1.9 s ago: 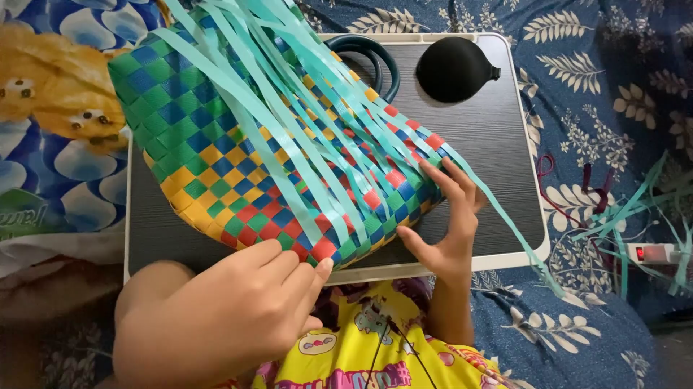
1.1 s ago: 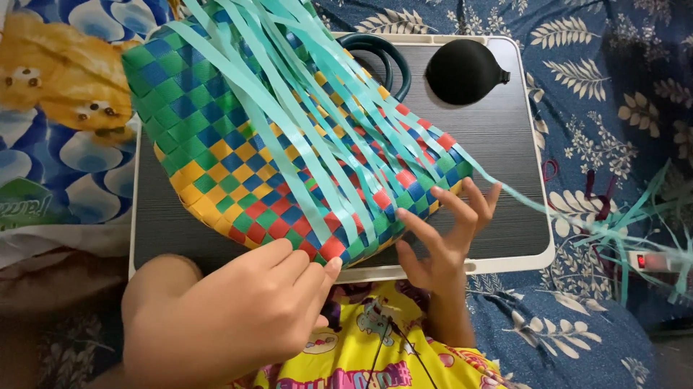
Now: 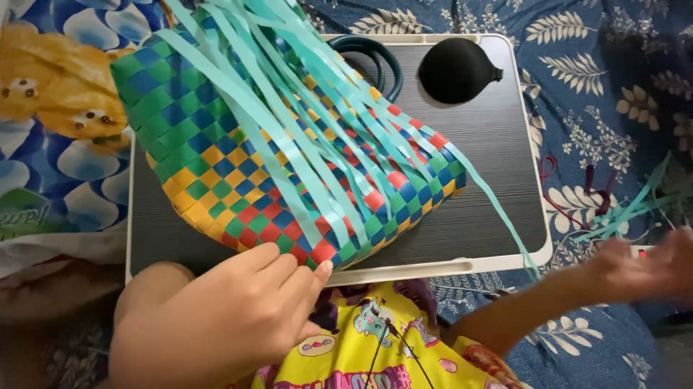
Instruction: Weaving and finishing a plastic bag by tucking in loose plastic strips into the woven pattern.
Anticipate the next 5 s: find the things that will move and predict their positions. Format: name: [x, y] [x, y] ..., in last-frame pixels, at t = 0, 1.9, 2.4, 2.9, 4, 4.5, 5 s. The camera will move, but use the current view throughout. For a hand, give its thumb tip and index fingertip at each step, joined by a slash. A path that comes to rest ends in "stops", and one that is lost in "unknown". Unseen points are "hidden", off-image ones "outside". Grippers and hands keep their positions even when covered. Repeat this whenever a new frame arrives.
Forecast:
light turquoise plastic strip: hidden hidden [601, 209] [691, 146] [354, 226] [377, 234] [389, 254]
right hand: [633, 242]/[691, 249] [560, 241]/[571, 244] [559, 229]/[563, 228] [658, 269]/[646, 265] unknown

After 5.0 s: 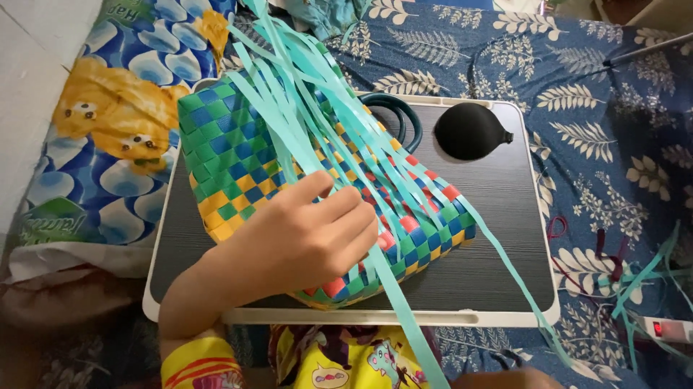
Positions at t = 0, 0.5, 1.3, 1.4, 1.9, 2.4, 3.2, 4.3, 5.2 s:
multicolored woven plastic bag: [316, 182] [316, 182] [316, 182] [316, 182] [316, 182] [316, 182] [316, 182] [316, 182] [324, 195]
light turquoise plastic strip: [392, 286] [402, 320] [423, 342] [426, 348] [432, 354] [454, 357] [452, 354] [450, 359] [422, 381]
left hand: [379, 216]/[342, 237] [396, 268]/[363, 274] [392, 267]/[371, 264] [387, 264]/[367, 261] [398, 276]/[375, 273] [401, 275]/[378, 274] [401, 273]/[366, 276] [313, 135]/[295, 144] [240, 108]/[190, 145]
right hand: outside [376, 339]/[372, 321] [425, 360]/[438, 362] [440, 373]/[443, 368] [406, 330]/[412, 316] [437, 336]/[436, 330] [433, 318]/[426, 315] [412, 306]/[407, 313] [379, 333]/[370, 331]

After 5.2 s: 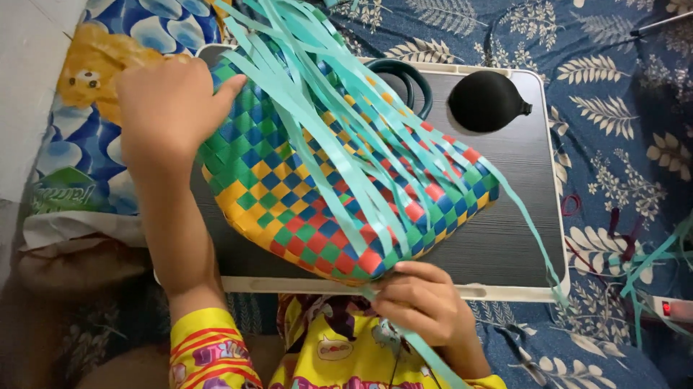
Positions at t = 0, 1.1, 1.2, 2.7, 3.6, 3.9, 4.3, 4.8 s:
multicolored woven plastic bag: [330, 168] [329, 163] [326, 160] [325, 160] [326, 158] [325, 158] [323, 157] [299, 152]
light turquoise plastic strip: [428, 354] [475, 347] [479, 345] [429, 383] outside outside [475, 352] [464, 345]
left hand: [242, 75]/[191, 114] [245, 73]/[219, 55] [248, 70]/[223, 51] [254, 73]/[221, 50] [253, 69]/[219, 59] [253, 70]/[219, 61] [254, 75]/[217, 75] [232, 55]/[208, 31]
right hand: [385, 307]/[376, 304] [425, 295]/[422, 291] [426, 287]/[421, 284] [386, 307]/[384, 309] [369, 378]/[353, 387] outside [412, 370]/[398, 363] [428, 259]/[417, 247]

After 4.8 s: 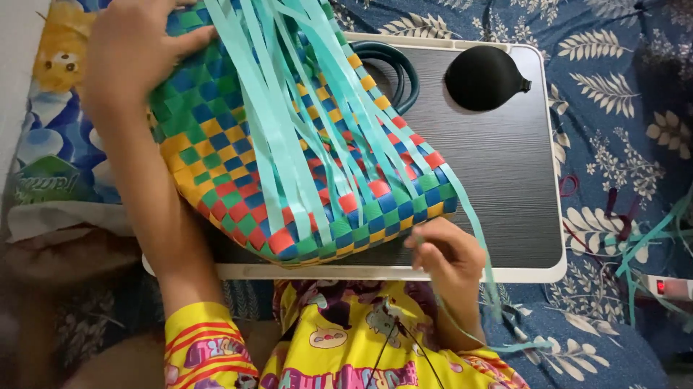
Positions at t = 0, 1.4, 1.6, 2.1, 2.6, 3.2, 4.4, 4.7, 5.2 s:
light turquoise plastic strip: [460, 330] [450, 331] [447, 337] [432, 334] [432, 320] [430, 316] [430, 311] [425, 301] [431, 303]
left hand: [213, 30]/[186, 3] [213, 38]/[185, 4] [222, 50]/[186, 6] [224, 53]/[190, 7] [227, 62]/[192, 7] [224, 56]/[190, 7] [225, 58]/[189, 8] stops
right hand: [424, 244]/[413, 232] [405, 240]/[416, 237] [404, 235]/[414, 230] [394, 236]/[401, 226] [402, 246]/[411, 265] [403, 256]/[417, 281] [413, 248]/[394, 246] [407, 229]/[405, 241] [415, 247]/[416, 266]

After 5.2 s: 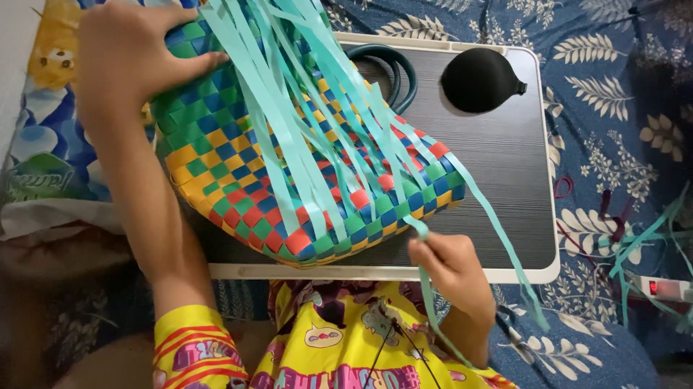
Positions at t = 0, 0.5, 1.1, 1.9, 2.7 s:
multicolored woven plastic bag: [296, 139] [300, 138] [321, 137] [314, 141] [311, 139]
light turquoise plastic strip: [429, 303] [420, 263] [437, 108] [426, 87] [377, 55]
left hand: [228, 60]/[194, 8] [234, 58]/[200, 8] [258, 68]/[213, 17] [249, 70]/[205, 11] [251, 69]/[207, 19]
right hand: [413, 247]/[414, 266] [407, 206]/[410, 168] [465, 24]/[471, 19] [428, 163]/[446, 161] [389, 88]/[400, 94]

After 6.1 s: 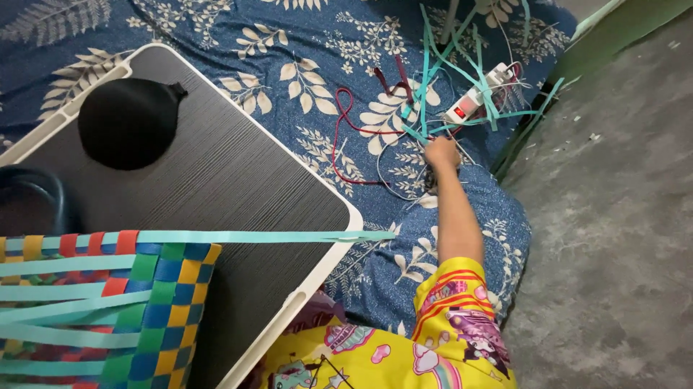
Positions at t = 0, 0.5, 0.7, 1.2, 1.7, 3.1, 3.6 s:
multicolored woven plastic bag: hidden hidden hidden [24, 371] outside stops
darker teal plastic strip: [426, 92] [392, 23] [383, 27] outside outside outside outside
right hand: [431, 145]/[435, 144] [393, 42]/[390, 58] [348, 89]/[357, 99] outside outside outside outside

